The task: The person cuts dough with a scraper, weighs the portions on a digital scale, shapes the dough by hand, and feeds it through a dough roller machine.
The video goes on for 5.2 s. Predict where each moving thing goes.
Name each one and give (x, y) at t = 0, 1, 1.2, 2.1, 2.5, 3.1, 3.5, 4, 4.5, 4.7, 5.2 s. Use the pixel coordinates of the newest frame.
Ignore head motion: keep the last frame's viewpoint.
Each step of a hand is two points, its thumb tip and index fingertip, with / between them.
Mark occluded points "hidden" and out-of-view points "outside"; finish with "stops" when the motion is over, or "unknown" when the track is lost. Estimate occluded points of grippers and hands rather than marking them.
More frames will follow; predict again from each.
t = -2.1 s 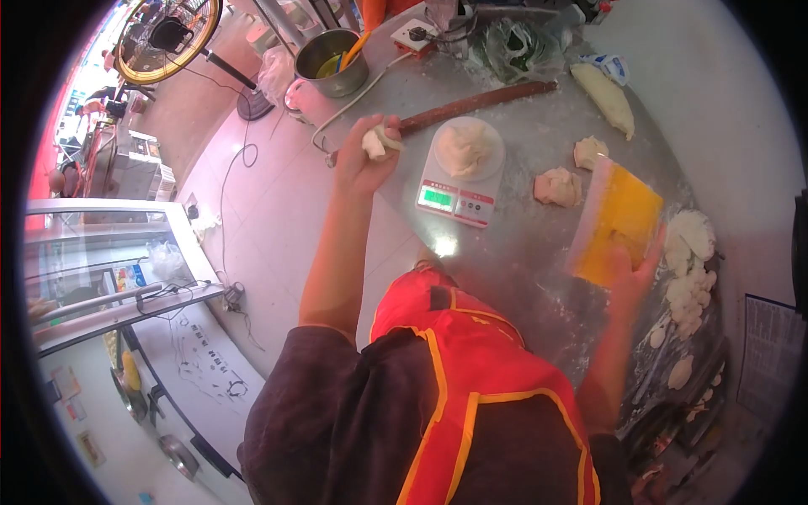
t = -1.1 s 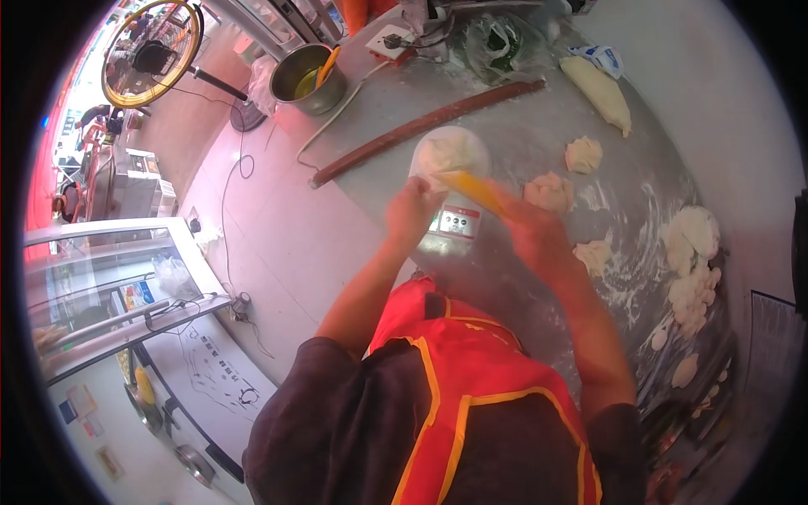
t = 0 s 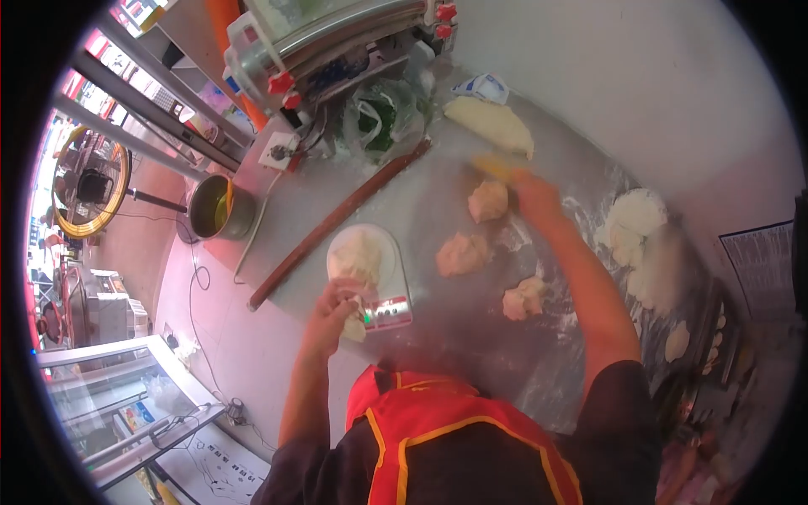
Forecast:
yellow dough scraper: (496, 169) (586, 175) (587, 162) (567, 160) stops
white digital scale: (372, 282) (372, 282) (372, 282) (372, 282) (372, 282) (372, 284) (286, 216) stops
dough portion: (357, 256) hidden hidden (374, 262) (501, 286) (550, 230) stops
dough portion: (524, 298) (524, 298) (524, 298) (524, 298) (524, 298) (524, 298) (524, 298) (543, 302) (537, 316) (521, 334) (538, 348)
left hand: (354, 304)/(356, 292) (509, 129)/(508, 118) (507, 127)/(509, 116) (386, 289)/(387, 276) (416, 329)/(400, 295) (335, 303)/(337, 302) (250, 225)/(255, 224) (418, 292)/(421, 275) (456, 303)/(458, 290) (451, 309)/(453, 296) (457, 319)/(462, 307)
right hand: (517, 192)/(516, 180) (593, 192)/(600, 182) (592, 165)/(597, 157) (435, 326)/(437, 303) (525, 288)/(503, 279) (394, 318)/(398, 306) (432, 313)/(456, 288) (548, 298)/(564, 297) (526, 320)/(542, 307) (508, 341)/(522, 323) (536, 355)/(549, 347)

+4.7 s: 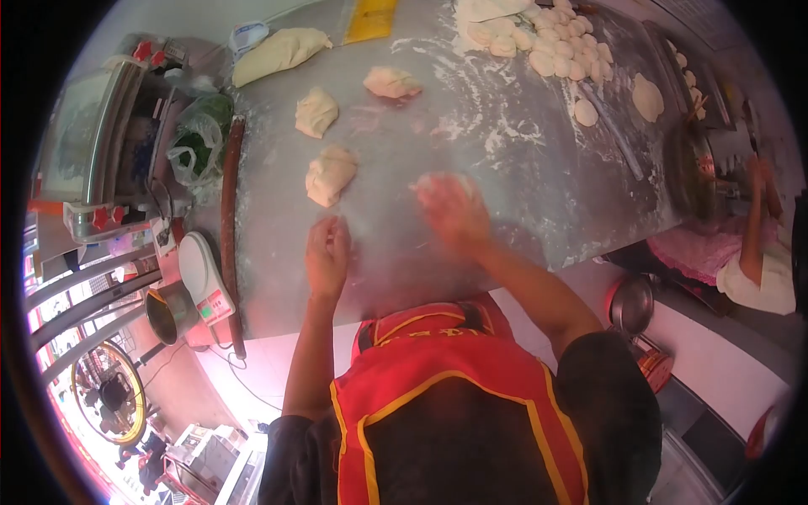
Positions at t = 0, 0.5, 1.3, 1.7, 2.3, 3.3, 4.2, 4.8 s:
dough portion: (393, 83) (393, 83) (393, 83) (393, 83) (393, 83) (401, 86) (423, 117) (436, 157)
dough portion: (446, 196) (473, 197) (479, 199) (480, 218) (482, 145) (346, 212) stops
left hand: (340, 232)/(335, 219) (350, 237)/(347, 222) (473, 203)/(474, 177) (465, 209)/(450, 194) (441, 152)/(436, 133) (289, 222)/(271, 217) (292, 222)/(276, 217) (422, 157)/(407, 133)
right hand: (432, 213)/(428, 187) (472, 206)/(481, 187) (483, 205)/(490, 181) (492, 225)/(504, 209) (518, 163)/(519, 149) (410, 97)/(404, 72) (419, 134)/(420, 103) (444, 141)/(447, 119)

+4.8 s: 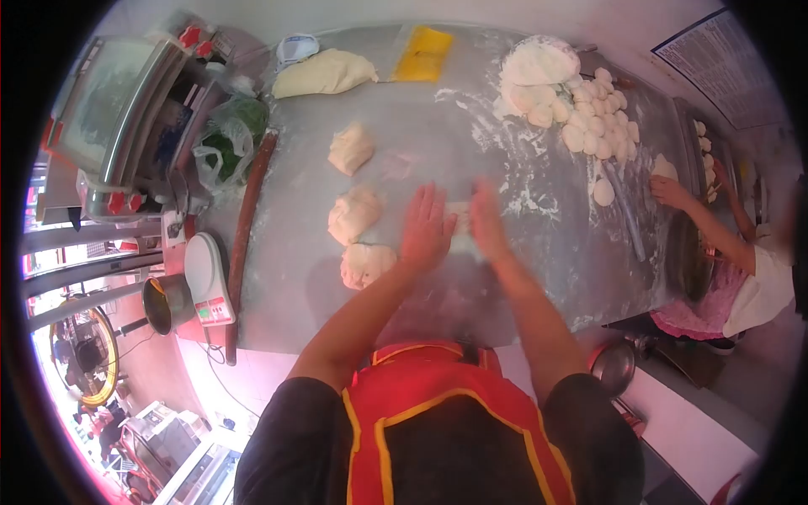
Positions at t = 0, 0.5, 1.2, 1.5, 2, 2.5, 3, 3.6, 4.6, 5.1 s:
dough portion: (458, 218) (452, 209) (430, 265) stops
dough portion: (355, 215) (355, 215) (369, 200) (413, 173) (417, 122) (439, 180) (445, 180) (360, 211) (324, 213) (324, 213)
dough portion: (351, 149) (351, 149) (351, 149) (351, 149) (351, 149) (351, 149) (351, 149) (351, 149) (351, 149) (523, 158)
left hand: (446, 219)/(437, 193) (444, 185)/(436, 161) (374, 204)/(360, 185) (403, 191)/(400, 169) (323, 206)/(316, 191) (423, 182)/(417, 167) (445, 161)/(441, 142) (343, 208)/(328, 196) (367, 210)/(362, 190) (369, 219)/(366, 198)
right hand: (469, 206)/(475, 184) (459, 189)/(469, 167) (462, 237)/(467, 223) (448, 174)/(457, 153) (407, 117)/(419, 105) (447, 180)/(447, 178) (449, 167)/(458, 147) (400, 189)/(403, 162) (537, 142)/(552, 131) (527, 146)/(542, 130)

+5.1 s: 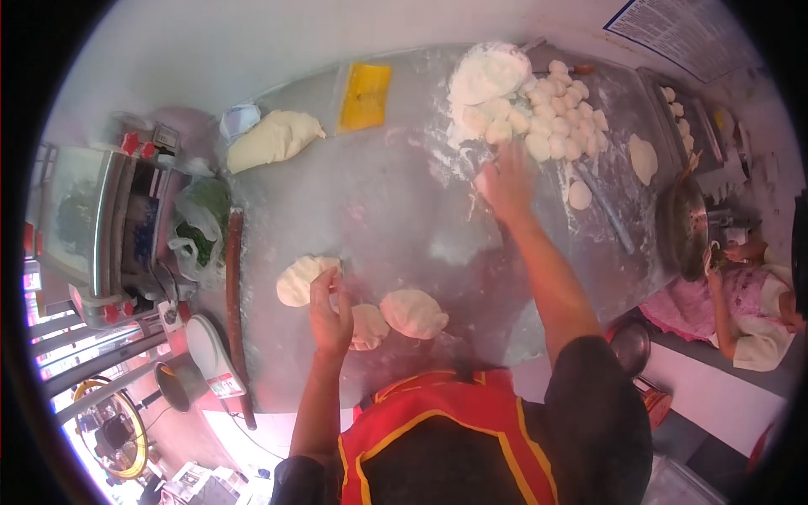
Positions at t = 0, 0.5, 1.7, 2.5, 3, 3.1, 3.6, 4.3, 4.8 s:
dough portion: (487, 183) (461, 204) (433, 241) (332, 261) (306, 272) (343, 258) (392, 257) (102, 169) (114, 166)
left hand: (341, 289)/(333, 271) (366, 281)/(358, 261) (428, 247)/(412, 234) (325, 256)/(315, 238) (290, 280)/(284, 257) (324, 270)/(320, 244) (364, 278)/(349, 256) (74, 234)/(68, 218) (77, 247)/(78, 230)
right hand: (488, 172)/(500, 151) (464, 225)/(470, 192) (471, 228)/(477, 207) (478, 145)/(490, 118) (441, 258)/(430, 239) (435, 241)/(430, 216) (395, 264)/(399, 241) (114, 308)/(123, 295) (167, 323)/(171, 303)

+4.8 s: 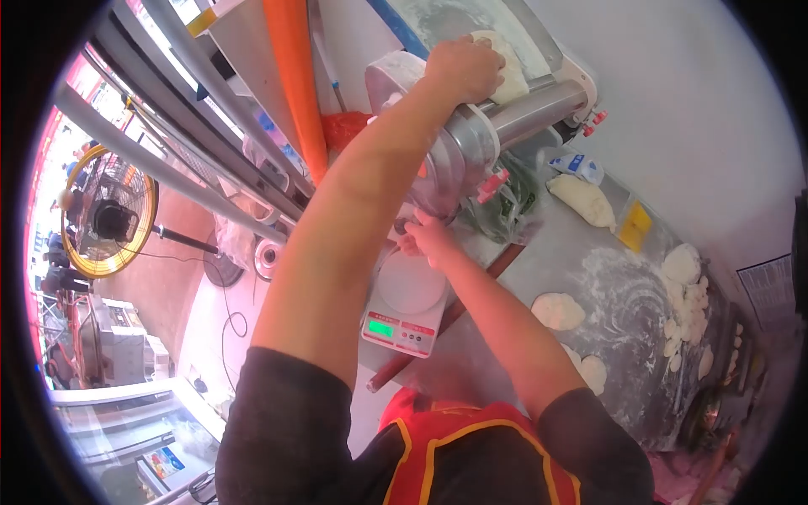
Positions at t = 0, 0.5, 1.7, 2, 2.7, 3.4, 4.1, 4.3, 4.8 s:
dough portion: (500, 68) (511, 65) (539, 83) (534, 95) (531, 138) (539, 158) (556, 187) (569, 197) (580, 211)
left hand: (498, 76)/(498, 65) (498, 78)/(500, 66) (514, 87)/(514, 68) (514, 86)/(514, 68) (510, 90)/(508, 67) (511, 92)/(510, 77) (576, 140)/(569, 131) (551, 263)/(550, 265) (539, 174)/(537, 151)
right hand: (405, 229)/(411, 215) (395, 228)/(400, 223) (536, 140)/(518, 128) (546, 137)/(524, 125) (533, 165)/(518, 156) (549, 196)/(536, 187) (586, 222)/(573, 211) (598, 224)/(584, 211) (613, 246)/(597, 234)

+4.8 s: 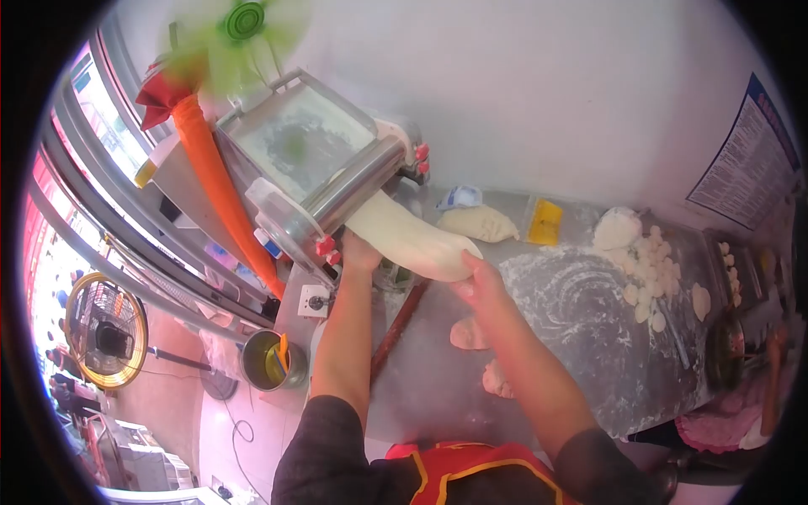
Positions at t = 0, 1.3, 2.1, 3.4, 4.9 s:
dough portion: (470, 333) (470, 333) (489, 326) (318, 160) (339, 178)
dough portion: (410, 237) (523, 264) (502, 269) stops
left hand: (382, 223)/(379, 206) (468, 262)/(470, 259) (474, 323)/(467, 308) (312, 166)/(311, 153) (322, 175)/(317, 154)
right hand: (465, 251)/(455, 247) (569, 270)/(570, 264) (495, 332)/(503, 322) (381, 203)/(371, 209) (381, 197)/(364, 194)

